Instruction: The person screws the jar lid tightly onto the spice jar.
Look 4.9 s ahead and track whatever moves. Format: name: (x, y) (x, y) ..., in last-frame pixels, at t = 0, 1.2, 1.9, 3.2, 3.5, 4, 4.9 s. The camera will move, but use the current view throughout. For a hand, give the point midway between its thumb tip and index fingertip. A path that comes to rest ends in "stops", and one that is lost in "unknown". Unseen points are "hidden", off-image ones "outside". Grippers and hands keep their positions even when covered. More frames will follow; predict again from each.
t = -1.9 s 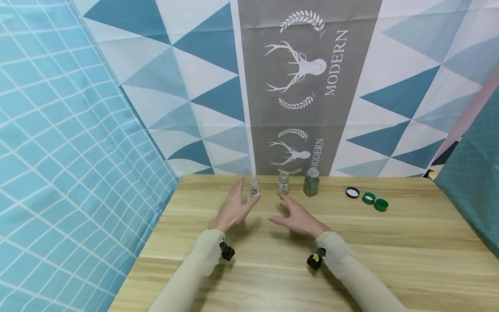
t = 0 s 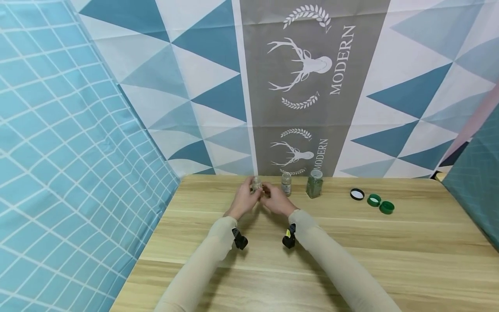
small clear glass spice jar: (257, 185) (263, 197) (265, 200) (273, 209) (274, 211) (277, 214) (284, 219)
left hand: (253, 183) (262, 196) (264, 198) (271, 209) (274, 211) (276, 215) (283, 221)
right hand: (255, 190) (260, 202) (262, 205) (268, 217) (270, 218) (273, 221) (280, 228)

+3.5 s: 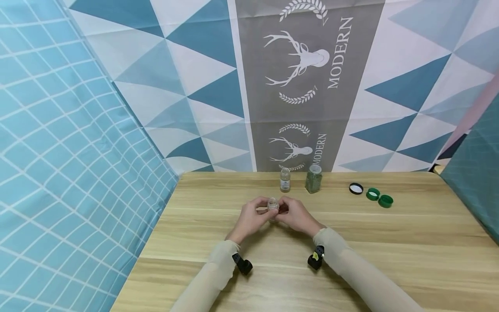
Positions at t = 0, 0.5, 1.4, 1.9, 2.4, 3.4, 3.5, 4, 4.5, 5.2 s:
small clear glass spice jar: (273, 207) (276, 210) (283, 215) (287, 219) (289, 220) (292, 225) stops
left hand: (273, 207) (275, 211) (282, 217) (286, 221) (289, 222) (292, 225) stops
right hand: (270, 214) (272, 218) (279, 225) (284, 228) (286, 230) (287, 234) (287, 234) (288, 232) (314, 203) (378, 175)

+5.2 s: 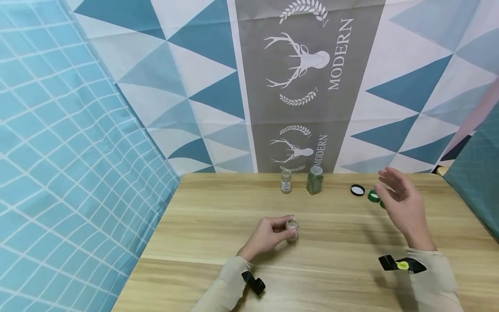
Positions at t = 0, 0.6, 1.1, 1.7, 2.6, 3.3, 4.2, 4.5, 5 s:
green jar lid: (383, 204) (383, 204) (383, 204) (383, 204) (388, 202) (390, 206) (373, 204) (363, 204) (348, 208)
right hand: (379, 178) (402, 183) (392, 193) (392, 196) (386, 199) (386, 205) (370, 205) (359, 206) (345, 209)

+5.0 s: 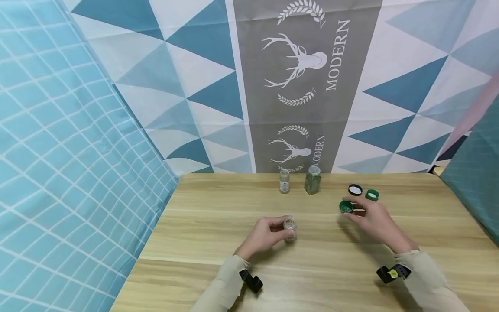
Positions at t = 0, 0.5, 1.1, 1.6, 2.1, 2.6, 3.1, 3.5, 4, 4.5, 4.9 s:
green jar lid: (346, 207) (329, 210) (322, 210) (318, 210) (314, 211) (310, 214) (309, 219) stops
left hand: (290, 227) (289, 227) (289, 227) (290, 226) (290, 226) (292, 227) (295, 231) (296, 231) (296, 230) (297, 234) (299, 235)
right hand: (343, 209) (325, 212) (317, 213) (313, 212) (309, 214) (305, 216) (304, 221) (305, 224) stops

